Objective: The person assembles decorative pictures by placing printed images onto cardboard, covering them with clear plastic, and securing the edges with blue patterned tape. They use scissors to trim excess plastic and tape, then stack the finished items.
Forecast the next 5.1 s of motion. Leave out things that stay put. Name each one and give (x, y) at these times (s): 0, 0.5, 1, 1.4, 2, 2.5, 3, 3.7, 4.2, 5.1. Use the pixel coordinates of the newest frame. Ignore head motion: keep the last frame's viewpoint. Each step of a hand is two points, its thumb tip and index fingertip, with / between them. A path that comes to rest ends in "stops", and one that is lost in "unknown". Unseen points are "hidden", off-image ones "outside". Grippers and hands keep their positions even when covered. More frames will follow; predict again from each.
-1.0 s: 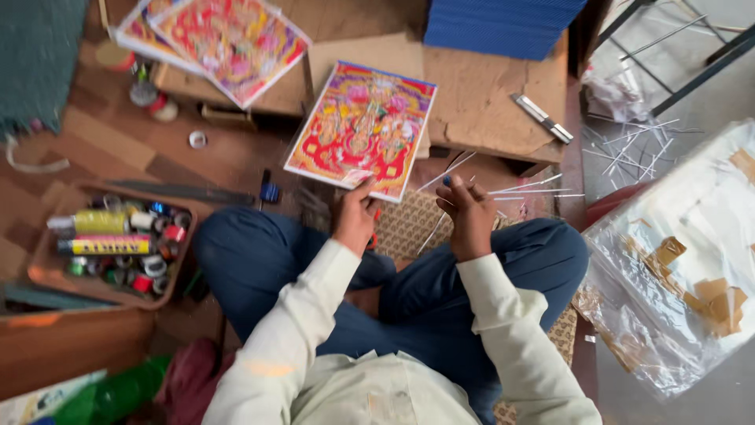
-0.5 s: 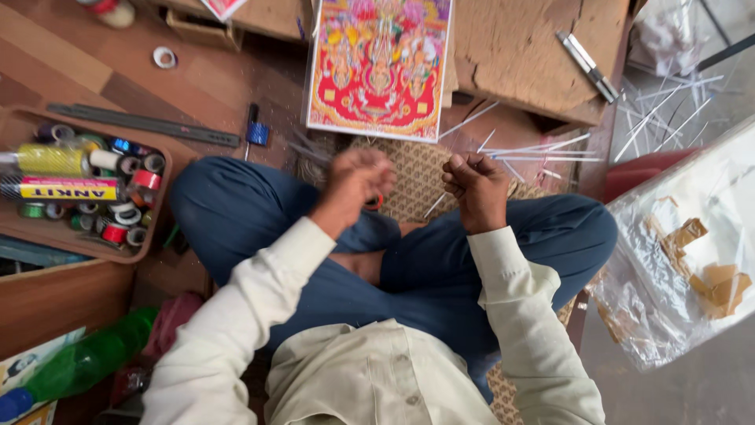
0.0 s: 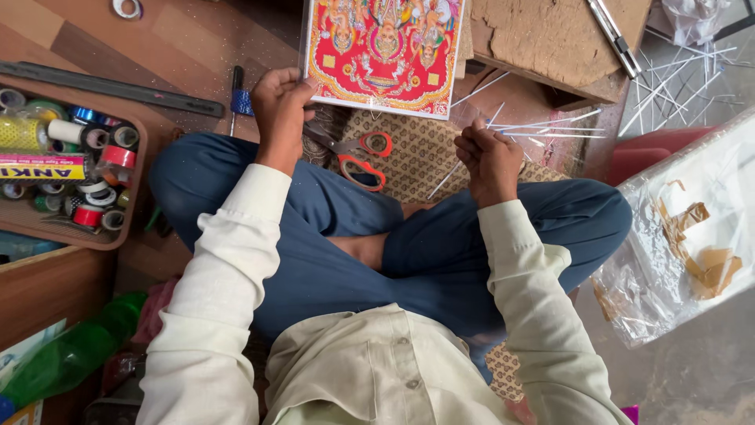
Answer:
plastic-covered red deity picture: (386, 35) (387, 39) (395, 12) stops
blue patterned tape roll: (242, 103) (242, 103) (242, 103) (247, 87) (254, 63) (260, 43) (390, 99) (389, 123) (390, 135) (309, 134)
left hand: (310, 81)/(303, 78) (310, 80)/(307, 79) (325, 72)/(318, 68) (264, 36)/(250, 34) (255, 112)/(250, 77) (239, 50)/(254, 48) (366, 101)/(394, 111) (391, 139)/(371, 111) (402, 147)/(384, 143) (334, 117)/(314, 120)
right hand: (481, 120)/(472, 129) (485, 113)/(483, 109) (486, 113)/(483, 116) (492, 94)/(475, 107) (466, 82)/(460, 82) (494, 79)/(503, 70) (411, 148)/(446, 99) (408, 135)/(411, 133) (411, 127)/(417, 130) (471, 110)/(472, 116)

